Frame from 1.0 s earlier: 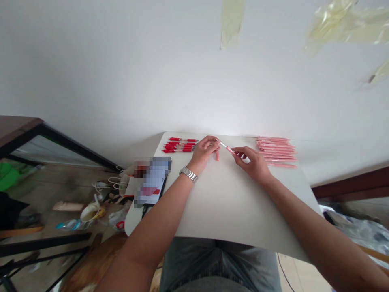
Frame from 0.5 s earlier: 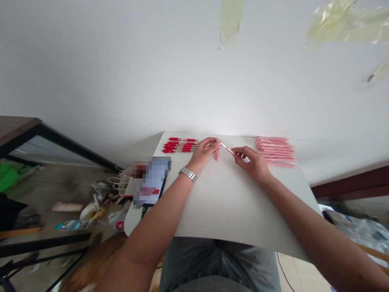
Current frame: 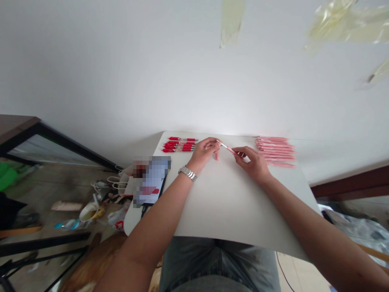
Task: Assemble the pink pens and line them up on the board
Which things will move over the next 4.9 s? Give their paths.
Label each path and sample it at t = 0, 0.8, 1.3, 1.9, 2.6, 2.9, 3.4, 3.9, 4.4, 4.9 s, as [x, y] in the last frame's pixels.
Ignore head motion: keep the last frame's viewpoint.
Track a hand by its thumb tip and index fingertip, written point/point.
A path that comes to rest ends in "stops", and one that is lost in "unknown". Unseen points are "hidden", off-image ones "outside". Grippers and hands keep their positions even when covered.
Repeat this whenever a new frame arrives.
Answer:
left hand: [222, 143]/[221, 144] [220, 142]/[221, 142] [221, 142]/[221, 143] [216, 141]/[217, 142] [214, 150]/[215, 147] [214, 151]/[215, 149] [215, 150]/[215, 149] [215, 150]/[215, 149] [214, 152]/[217, 149] [213, 144]/[212, 142]

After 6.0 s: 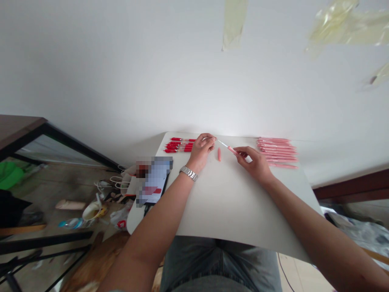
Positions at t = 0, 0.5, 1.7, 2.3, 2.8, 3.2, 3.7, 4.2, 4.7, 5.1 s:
pink pen tip section: [219, 154] [219, 154] [219, 154] [219, 154] [219, 154] [219, 154] [219, 152] [219, 152] [220, 150] [217, 142]
left hand: [215, 139]/[212, 139] [216, 140]/[213, 139] [221, 143]/[218, 143] [220, 142]/[218, 142] [217, 140]/[216, 143] [219, 145]/[218, 148] [222, 152]/[220, 152] [224, 153]/[222, 154] [224, 150]/[222, 150] [219, 144]/[219, 141]

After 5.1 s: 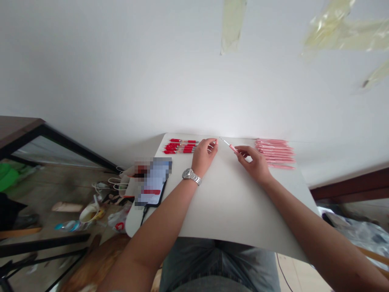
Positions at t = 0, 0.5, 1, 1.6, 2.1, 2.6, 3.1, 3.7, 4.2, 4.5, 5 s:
left hand: [218, 145]/[218, 143] [212, 138]/[211, 138] [208, 136]/[206, 138] [208, 136]/[207, 137] [213, 137]/[211, 139] [217, 140]/[215, 142] [220, 143]/[218, 144] [222, 145]/[222, 146] [221, 144]/[223, 142] stops

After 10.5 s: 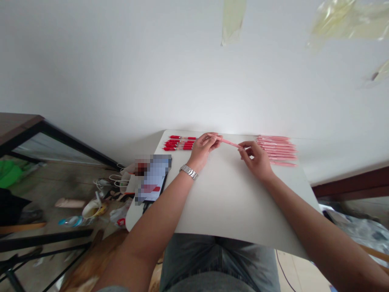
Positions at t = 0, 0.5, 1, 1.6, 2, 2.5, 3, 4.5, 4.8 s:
pink pen barrel with white refill: [232, 144] [231, 144] [231, 143] [231, 144] [231, 143] [232, 144] [232, 143] [240, 151] [239, 156]
pink pen tip section: [214, 136] [214, 136] [214, 137] [214, 137] [214, 137] [214, 137] [215, 137] [226, 163] [229, 171]
left hand: [217, 137]/[217, 137] [217, 137]/[217, 137] [216, 136]/[216, 138] [218, 137]/[219, 137] [217, 136]/[217, 137] [217, 136]/[219, 137] [217, 136]/[219, 137] [232, 155]/[232, 153] [235, 158]/[234, 157]
right hand: [240, 150]/[240, 147] [240, 150]/[241, 145] [240, 150]/[241, 146] [242, 148]/[241, 150] [239, 151]/[241, 145] [240, 150]/[241, 146] [240, 149]/[241, 146] [250, 143]/[248, 143] [244, 146]/[242, 143]

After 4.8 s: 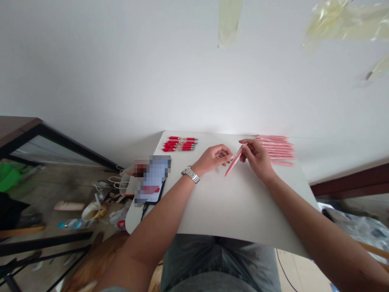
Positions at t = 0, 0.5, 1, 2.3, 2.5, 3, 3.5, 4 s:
left hand: [234, 158]/[233, 157] [236, 161]/[230, 158] [236, 163]/[232, 152] [235, 163]/[235, 146] stops
right hand: [243, 146]/[240, 143] [240, 148]/[242, 141] [236, 151]/[239, 140] stops

